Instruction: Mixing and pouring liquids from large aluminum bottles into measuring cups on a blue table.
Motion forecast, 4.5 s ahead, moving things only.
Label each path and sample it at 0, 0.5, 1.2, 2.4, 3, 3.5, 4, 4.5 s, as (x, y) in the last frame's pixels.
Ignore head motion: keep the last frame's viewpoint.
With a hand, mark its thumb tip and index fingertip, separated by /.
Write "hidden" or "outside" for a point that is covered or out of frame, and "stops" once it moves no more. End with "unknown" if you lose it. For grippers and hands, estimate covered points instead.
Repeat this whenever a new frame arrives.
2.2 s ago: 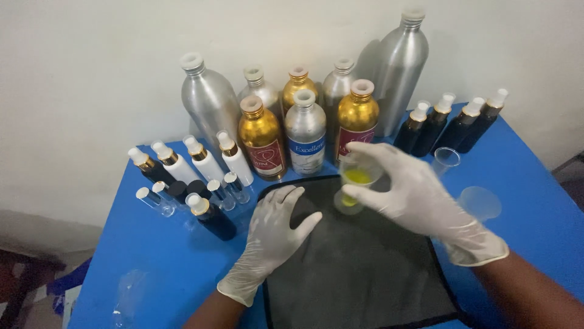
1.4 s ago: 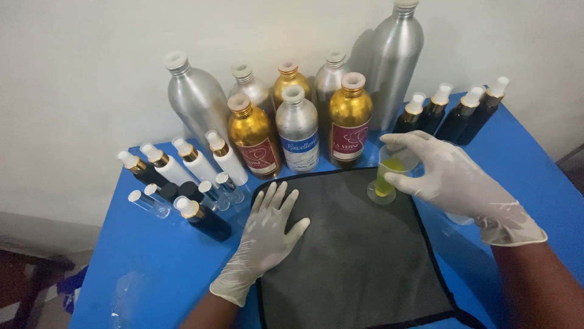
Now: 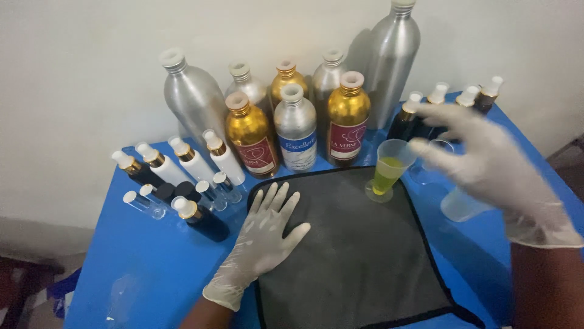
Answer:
small conical measuring cup: (431, 162) (431, 162) (466, 141) (301, 203) (292, 212) stops
silver aluminum bottle with blue label: (297, 133) (297, 133) (297, 133) (297, 133) (290, 140) (291, 139) (285, 152) (269, 193)
left hand: (307, 227)/(293, 193) (306, 224)/(295, 194) (300, 211)/(287, 189) (296, 212)/(284, 190) (291, 208)/(280, 191) (284, 202)/(273, 186) (277, 201)/(263, 179) (285, 210)/(238, 170)
right hand: (417, 149)/(422, 110) (431, 166)/(444, 131) (500, 134)/(515, 87) (319, 189)/(314, 168) (277, 111)/(296, 99) (282, 97)/(299, 94) (269, 114)/(292, 107) (250, 166)/(270, 155)

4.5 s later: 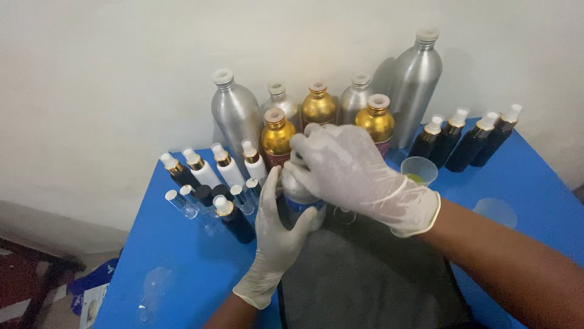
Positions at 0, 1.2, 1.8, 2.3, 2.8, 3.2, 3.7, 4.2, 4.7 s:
small conical measuring cup: (344, 215) (344, 215) (344, 215) (344, 215) (344, 215) (344, 215) (351, 197) (354, 197) (361, 195)
silver aluminum bottle with blue label: (302, 194) (297, 204) (294, 208) (297, 204) (299, 200) stops
white plastic bottle cap: hidden hidden (290, 176) (304, 235) (316, 289) (335, 288) stops
right hand: (289, 167)/(308, 158) (294, 194)/(284, 175) (279, 188)/(291, 164) (290, 180)/(286, 168) (318, 306)/(319, 291) (338, 288)/(347, 262) (343, 217)/(349, 201) (337, 214)/(353, 208) (338, 218)/(347, 209)

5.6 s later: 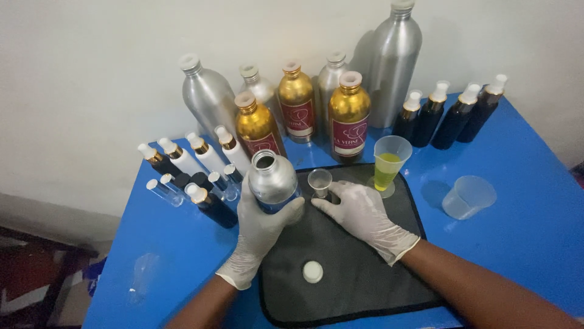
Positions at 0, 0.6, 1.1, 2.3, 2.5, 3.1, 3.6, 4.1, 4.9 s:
silver aluminum bottle with blue label: (274, 186) (274, 183) (273, 188) (282, 202) (282, 203) (283, 203) (282, 200) (285, 196) (286, 196)
left hand: (301, 202)/(267, 164) (302, 203)/(265, 166) (295, 217)/(262, 171) (292, 234)/(264, 182) (293, 234)/(263, 183) (292, 236)/(264, 185) (290, 233)/(263, 180) (291, 228)/(266, 176) (288, 229)/(265, 175)

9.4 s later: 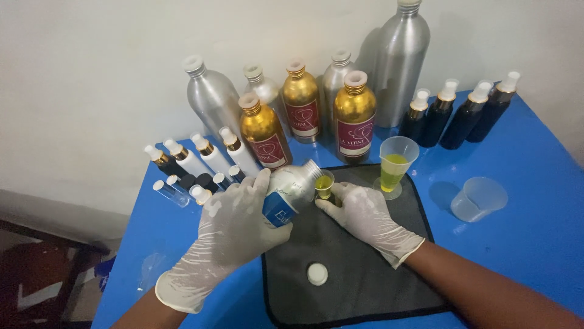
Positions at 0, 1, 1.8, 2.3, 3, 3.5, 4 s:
small conical measuring cup: (323, 186) (323, 186) (321, 187) (321, 187) (322, 187) (312, 193) (312, 193)
silver aluminum bottle with blue label: (289, 193) (290, 194) (274, 185) stops
left hand: (287, 227)/(266, 171) (289, 226)/(266, 170) (301, 206)/(259, 162) (297, 203)/(258, 166) stops
right hand: (319, 207)/(329, 195) (319, 207)/(330, 195) (317, 207)/(329, 196) (314, 207)/(330, 196) (315, 209)/(335, 197) (304, 280)/(302, 253) (309, 292)/(306, 283)

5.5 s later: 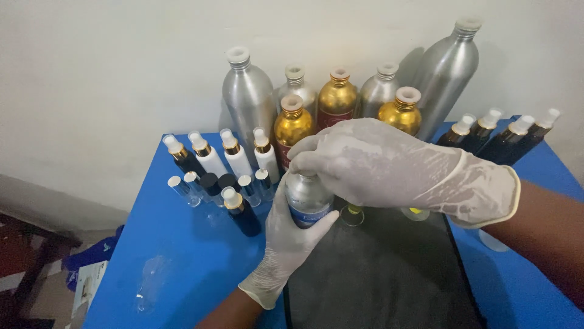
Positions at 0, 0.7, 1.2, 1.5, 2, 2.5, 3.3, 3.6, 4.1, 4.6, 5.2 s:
small conical measuring cup: (352, 212) (352, 212) (352, 212) (352, 212) (352, 212) (352, 212) (352, 212) (352, 212) (352, 212) (352, 212) (364, 202)
silver aluminum bottle with blue label: (309, 196) (308, 198) (309, 197) (309, 197) (308, 198) (323, 174) (340, 145) (341, 142) stops
white plastic bottle cap: hidden (306, 163) (306, 161) (309, 165) (308, 167) (327, 133) (348, 102) stops
left hand: (336, 217)/(293, 169) (336, 218)/(295, 174) (336, 218)/(297, 171) (337, 217)/(296, 170) (335, 220)/(292, 171) (334, 216)/(289, 169) (331, 215)/(303, 176) (329, 217)/(304, 179) (331, 218)/(315, 188) (338, 226)/(322, 194) (365, 217)/(352, 188)
right hand: (321, 182)/(291, 167) (289, 185)/(323, 154) (298, 179)/(333, 153) (306, 184)/(304, 165) (295, 190)/(311, 165) (311, 149)/(336, 133) (332, 115)/(355, 107) (331, 114)/(354, 108) (330, 108)/(349, 77) (358, 294)/(357, 265) (369, 291)/(366, 266)

